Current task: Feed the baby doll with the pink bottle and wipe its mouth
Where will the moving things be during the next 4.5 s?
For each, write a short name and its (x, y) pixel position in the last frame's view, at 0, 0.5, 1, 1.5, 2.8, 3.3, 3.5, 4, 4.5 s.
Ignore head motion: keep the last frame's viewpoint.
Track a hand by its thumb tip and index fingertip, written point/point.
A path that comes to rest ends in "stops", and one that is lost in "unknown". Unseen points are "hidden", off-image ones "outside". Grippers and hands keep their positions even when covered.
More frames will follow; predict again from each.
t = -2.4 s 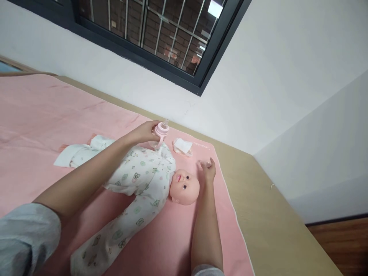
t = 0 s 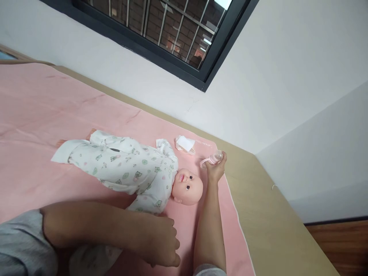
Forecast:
left hand: (155, 263)/(166, 257) (155, 266)/(166, 254) (160, 267)/(167, 254) (161, 269)/(167, 255) stops
right hand: (207, 160)/(222, 151) (206, 162)/(219, 153) (205, 162)/(219, 153) (205, 161)/(219, 153) (205, 161)/(219, 153) (205, 161)/(218, 152) (205, 161)/(220, 152) (206, 161)/(224, 156) (209, 163)/(225, 159)

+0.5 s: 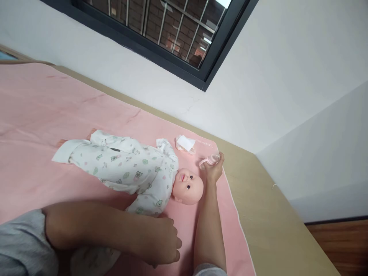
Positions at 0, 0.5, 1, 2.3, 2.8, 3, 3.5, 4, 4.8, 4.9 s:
left hand: (156, 265)/(167, 253) (161, 266)/(168, 254) stops
right hand: (206, 162)/(219, 152) (206, 162)/(220, 152) (206, 161)/(220, 153) (206, 161)/(219, 153) (206, 161)/(218, 152) (206, 161)/(220, 152) (207, 161)/(225, 156) (209, 163)/(226, 158) (217, 167)/(218, 162) (209, 166)/(206, 163)

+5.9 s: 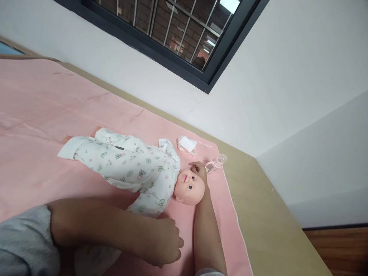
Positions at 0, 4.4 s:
left hand: (163, 266)/(167, 254) (160, 251)/(156, 256)
right hand: (190, 170)/(189, 166) (216, 159)/(228, 155)

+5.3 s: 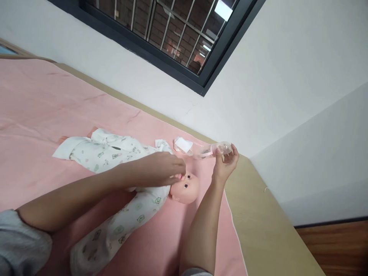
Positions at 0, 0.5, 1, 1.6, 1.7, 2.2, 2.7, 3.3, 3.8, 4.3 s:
pink baby bottle: (213, 151) (179, 147) (171, 149) (170, 154) (171, 153) (162, 136) (159, 130) (148, 129) hidden hidden
clear bottle cap: (226, 148) (194, 139) (186, 143) (187, 151) (188, 149) (217, 151) (201, 165) stops
left hand: (178, 176)/(180, 177) (175, 157)/(181, 128) (172, 155)/(179, 147) (166, 158)/(180, 151) (167, 158)/(182, 150) (167, 147)/(167, 135) (167, 142)/(162, 126) (152, 134)/(150, 122) unknown
right hand: (217, 148)/(231, 144) (185, 146)/(197, 129) (177, 148)/(188, 136) (180, 156)/(190, 143) (181, 155)/(191, 141) (210, 152)/(218, 146) (198, 165)/(206, 159) (204, 162)/(206, 161) stops

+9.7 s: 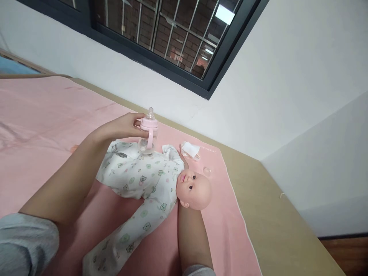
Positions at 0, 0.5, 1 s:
left hand: (151, 136)/(153, 125) (149, 142)/(155, 129) (149, 144)/(155, 131)
right hand: (188, 210)/(187, 207) (168, 179)/(172, 176) (171, 191)/(170, 189)

